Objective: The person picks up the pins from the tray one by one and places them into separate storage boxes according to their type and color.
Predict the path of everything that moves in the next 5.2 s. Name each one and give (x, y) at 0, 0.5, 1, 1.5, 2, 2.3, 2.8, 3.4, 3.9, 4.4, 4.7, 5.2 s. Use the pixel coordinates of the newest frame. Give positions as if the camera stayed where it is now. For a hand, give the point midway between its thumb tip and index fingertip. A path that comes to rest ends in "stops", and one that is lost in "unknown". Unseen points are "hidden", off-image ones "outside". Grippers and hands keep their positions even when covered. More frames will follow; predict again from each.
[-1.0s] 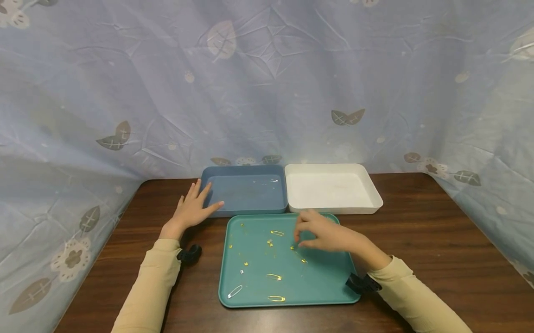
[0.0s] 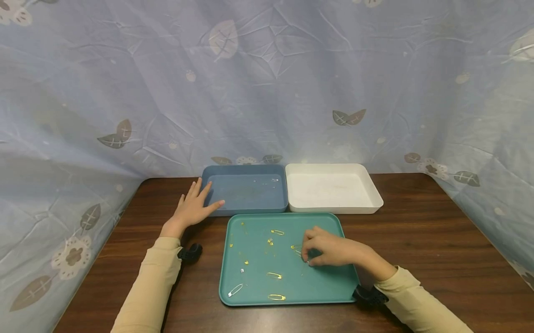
small silver safety pin: (304, 262) (304, 263) (300, 265) (296, 251) (291, 235) (286, 222) (273, 201) (261, 184) (252, 176) (248, 175) (246, 177) (244, 180)
right hand: (307, 264) (308, 265) (306, 263) (299, 247) (294, 230) (288, 219) (276, 199) (263, 182) (256, 174) (254, 172) (251, 173) (245, 172)

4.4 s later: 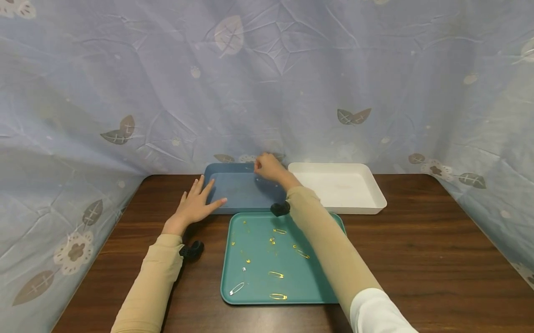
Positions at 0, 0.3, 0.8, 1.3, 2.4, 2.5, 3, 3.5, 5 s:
right hand: (257, 171) (254, 171) (248, 170) (248, 173) (250, 198) (252, 201) (261, 213) (270, 229) (275, 236)

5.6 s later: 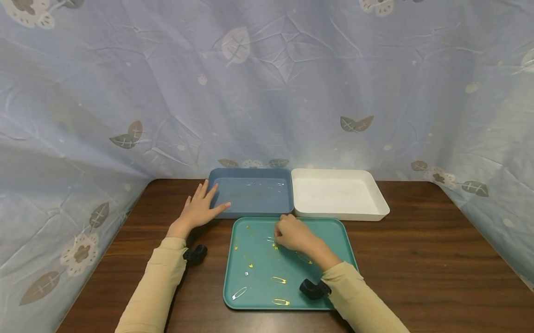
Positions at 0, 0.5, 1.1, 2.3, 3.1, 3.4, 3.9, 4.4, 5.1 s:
small silver safety pin: (271, 239) (267, 233) (260, 219) (258, 190) (259, 187) stops
right hand: (280, 239) (270, 227) (263, 213) (261, 187) (261, 187) (265, 186) (261, 191) (254, 206) (246, 237)

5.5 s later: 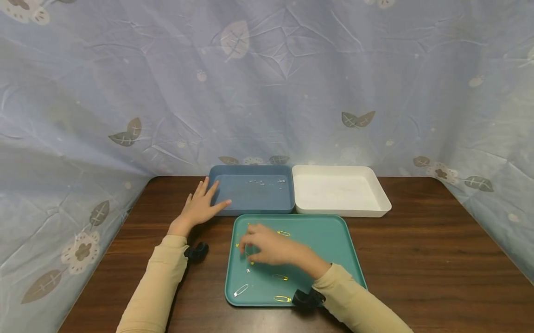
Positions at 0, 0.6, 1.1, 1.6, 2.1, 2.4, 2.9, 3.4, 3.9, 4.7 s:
medium silver safety pin: (248, 268) (248, 268) (249, 270) (247, 273) (247, 261) (245, 248) (248, 227) (250, 205) (247, 189) (242, 181)
right hand: (244, 257) (248, 272) (252, 271) (254, 270) (251, 258) (250, 245) (251, 223) (252, 202) (250, 188) (247, 181)

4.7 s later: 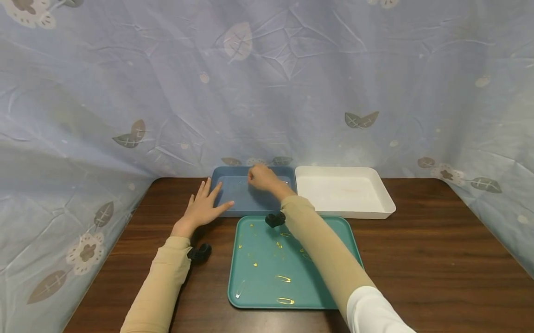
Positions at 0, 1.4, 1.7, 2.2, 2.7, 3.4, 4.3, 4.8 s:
large silver safety pin: (241, 288) (241, 288) (241, 288) (241, 288) (241, 288) (241, 290) (242, 274) (246, 239)
right hand: (249, 182) (250, 194) (248, 207) (243, 242) (239, 271) (246, 284) (248, 269) (252, 238)

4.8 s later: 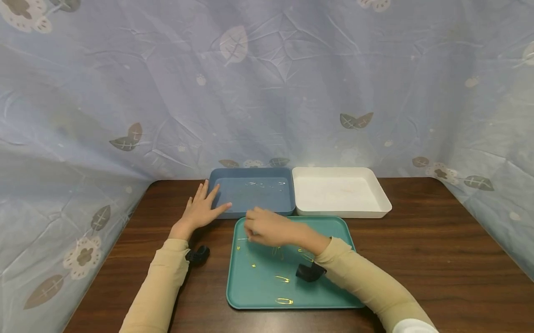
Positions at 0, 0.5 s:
large silver safety pin: (244, 240) (246, 204)
right hand: (250, 239) (252, 207)

